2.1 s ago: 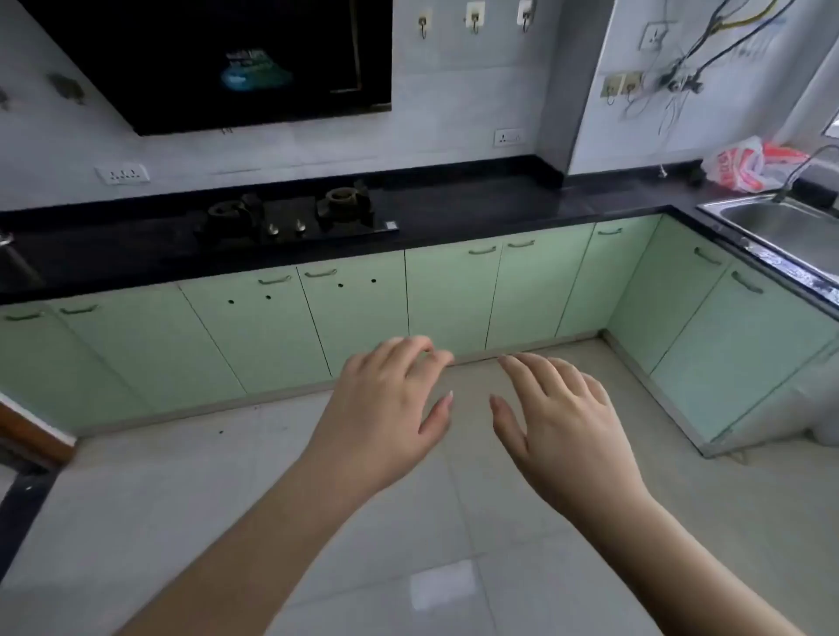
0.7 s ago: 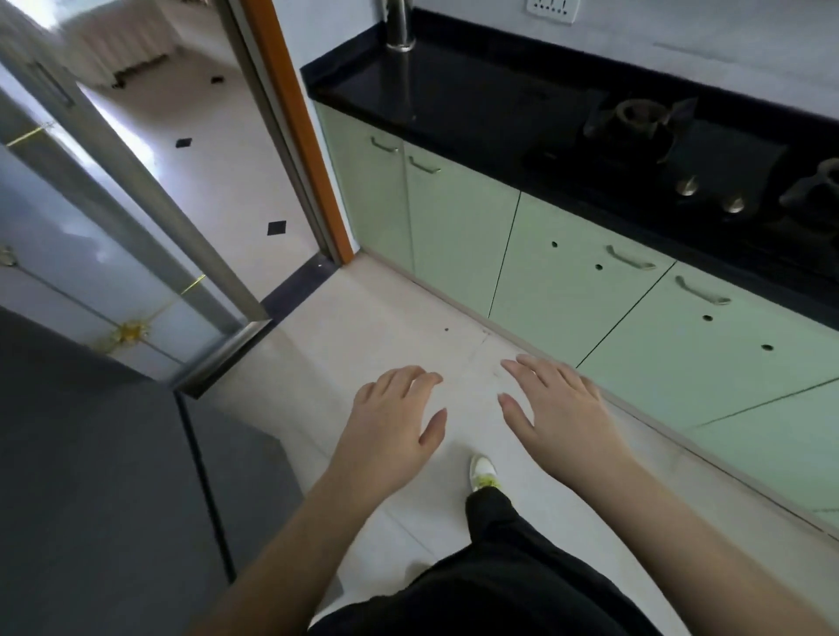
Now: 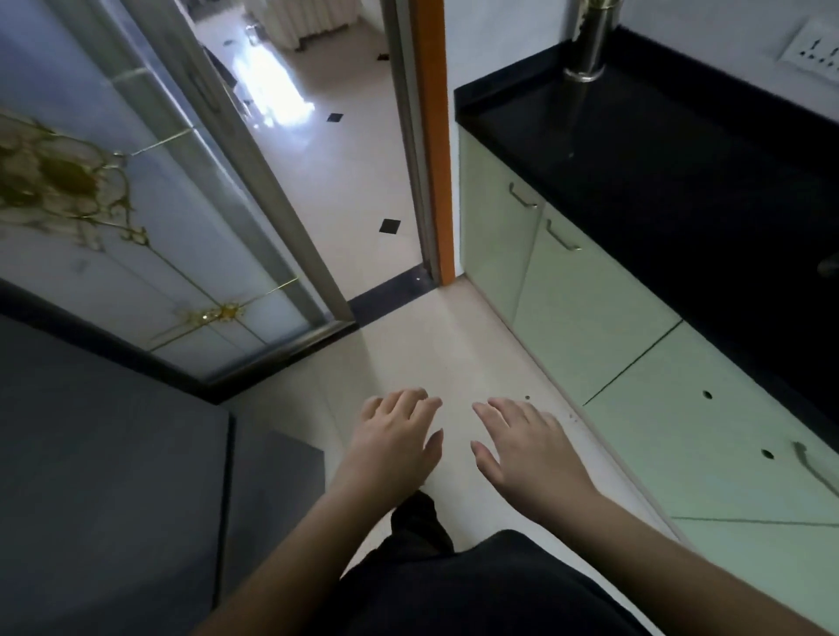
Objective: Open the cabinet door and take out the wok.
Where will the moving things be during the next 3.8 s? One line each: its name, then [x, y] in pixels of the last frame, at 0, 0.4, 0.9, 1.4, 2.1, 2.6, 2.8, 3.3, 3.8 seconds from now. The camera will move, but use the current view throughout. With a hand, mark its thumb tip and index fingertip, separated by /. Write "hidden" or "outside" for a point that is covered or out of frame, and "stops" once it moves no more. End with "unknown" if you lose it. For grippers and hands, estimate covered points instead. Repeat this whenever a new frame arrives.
pale green cabinet door: [496, 233] [496, 233] [496, 233] [496, 233] [496, 233] [491, 232] [479, 227] [451, 218] [450, 216]
pale green cabinet door: [586, 311] [586, 311] [586, 311] [586, 311] [586, 311] [589, 320] [578, 328] [575, 353] [577, 391]
left hand: [444, 427]/[440, 394] [359, 304]/[360, 278] [447, 221]/[457, 206] [491, 195]/[510, 179] [500, 229]/[525, 209] [501, 222]/[517, 214] [477, 225]/[491, 219] [428, 225]/[430, 218] [429, 220]/[434, 190]
right hand: [477, 442]/[483, 420] [399, 323]/[413, 325] [478, 228]/[496, 232] [516, 219]/[538, 211] [521, 233]/[555, 220] [522, 234]/[541, 243] [500, 243]/[522, 263] [488, 274]/[509, 316] [511, 372]/[551, 371]

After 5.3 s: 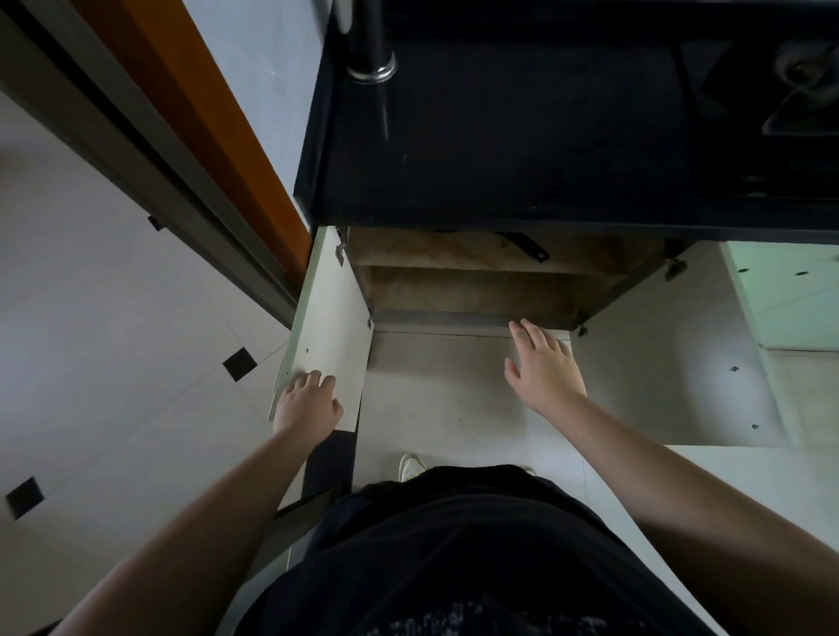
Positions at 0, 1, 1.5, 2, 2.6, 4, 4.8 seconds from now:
pale green cabinet door: [328, 333] [308, 328] stops
black wok with long handle: [522, 244] [522, 244] [522, 244] [522, 244] [522, 244] [472, 224] [484, 242]
left hand: [332, 399]/[330, 382] [537, 314]/[527, 290] [518, 294]/[511, 276] [519, 276]/[513, 253] [504, 261]/[509, 230] [480, 257]/[489, 266] [500, 286]/[502, 287]
right hand: [506, 356]/[515, 320] [588, 314]/[599, 285] [550, 301]/[567, 280] [541, 278]/[558, 261] [529, 258]/[545, 245] [489, 288]/[489, 282] [488, 323]/[493, 323]

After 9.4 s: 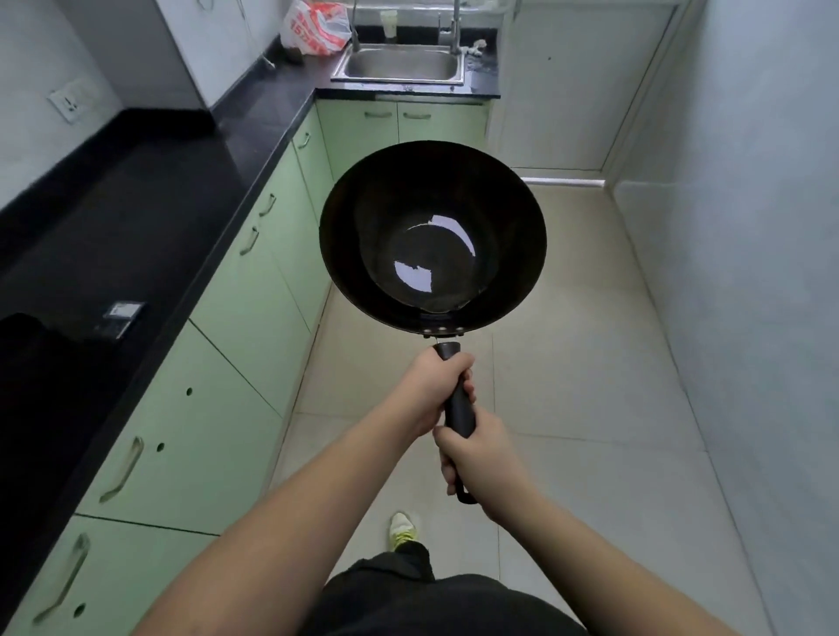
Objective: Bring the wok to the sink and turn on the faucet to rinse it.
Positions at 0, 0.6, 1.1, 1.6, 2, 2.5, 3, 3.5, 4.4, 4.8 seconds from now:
black wok with long handle: [433, 239] [415, 128] [426, 52] [359, 35] [378, 24] [409, 9] [391, 18] [402, 37] [411, 42] [406, 43]
left hand: [470, 363]/[465, 367] [440, 233]/[438, 231] [445, 142]/[443, 138] [388, 107]/[386, 101] [398, 90]/[395, 84] [417, 63]/[416, 56] [403, 51]/[400, 62] [409, 61]/[405, 76] [411, 68]/[404, 71] [409, 69]/[407, 71]
right hand: [443, 437]/[445, 435] [418, 269]/[423, 268] [430, 167]/[431, 165] [379, 119]/[379, 119] [385, 95]/[386, 95] [408, 61]/[408, 58] [389, 51]/[389, 47] [392, 57]/[392, 52] [392, 61]/[395, 58] [399, 59]/[401, 65]

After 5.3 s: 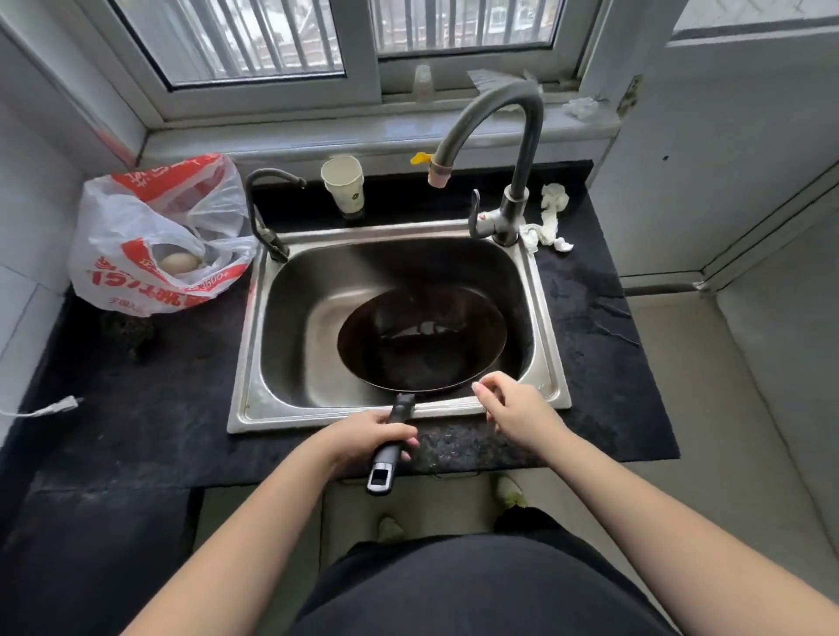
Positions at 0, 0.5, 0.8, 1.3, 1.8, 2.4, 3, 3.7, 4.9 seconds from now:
black wok with long handle: [422, 338] [443, 332] [443, 328] [433, 320] [414, 311] [412, 310] [414, 310] [420, 319] [423, 324]
left hand: [414, 434]/[412, 433] [405, 429]/[396, 434] [400, 436]/[388, 448] [401, 456]/[386, 469] [405, 460]/[394, 458] [397, 462]/[389, 465] [400, 453]/[390, 469] [399, 463]/[390, 471] [400, 454]/[389, 470]
right hand: [476, 384]/[478, 390] [500, 299]/[501, 303] [491, 228]/[491, 233] [480, 204]/[486, 209] [471, 195]/[479, 207] [450, 207]/[464, 219] stops

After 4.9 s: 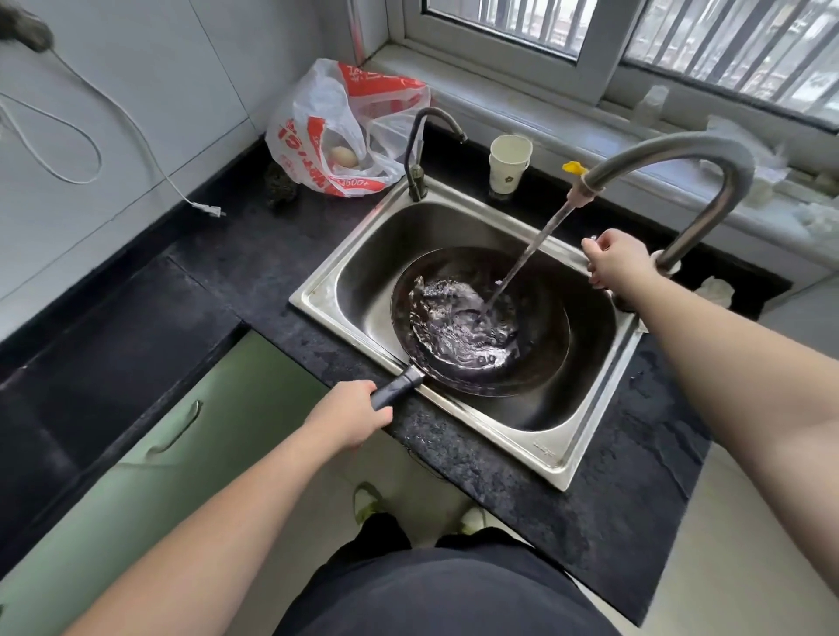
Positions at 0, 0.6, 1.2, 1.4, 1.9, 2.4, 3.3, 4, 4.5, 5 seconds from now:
black wok with long handle: [481, 321] [488, 316] [483, 310] [478, 308] [479, 313] [482, 312] [478, 307] [477, 307] [476, 303] [489, 303]
left hand: [386, 408]/[370, 412] [385, 420]/[368, 425] [389, 427]/[370, 434] [387, 426]/[368, 432] [392, 421]/[373, 427] [385, 419]/[366, 423] [385, 421]/[366, 427] [397, 423]/[375, 433] [410, 423]/[386, 433] [410, 425]/[394, 427]

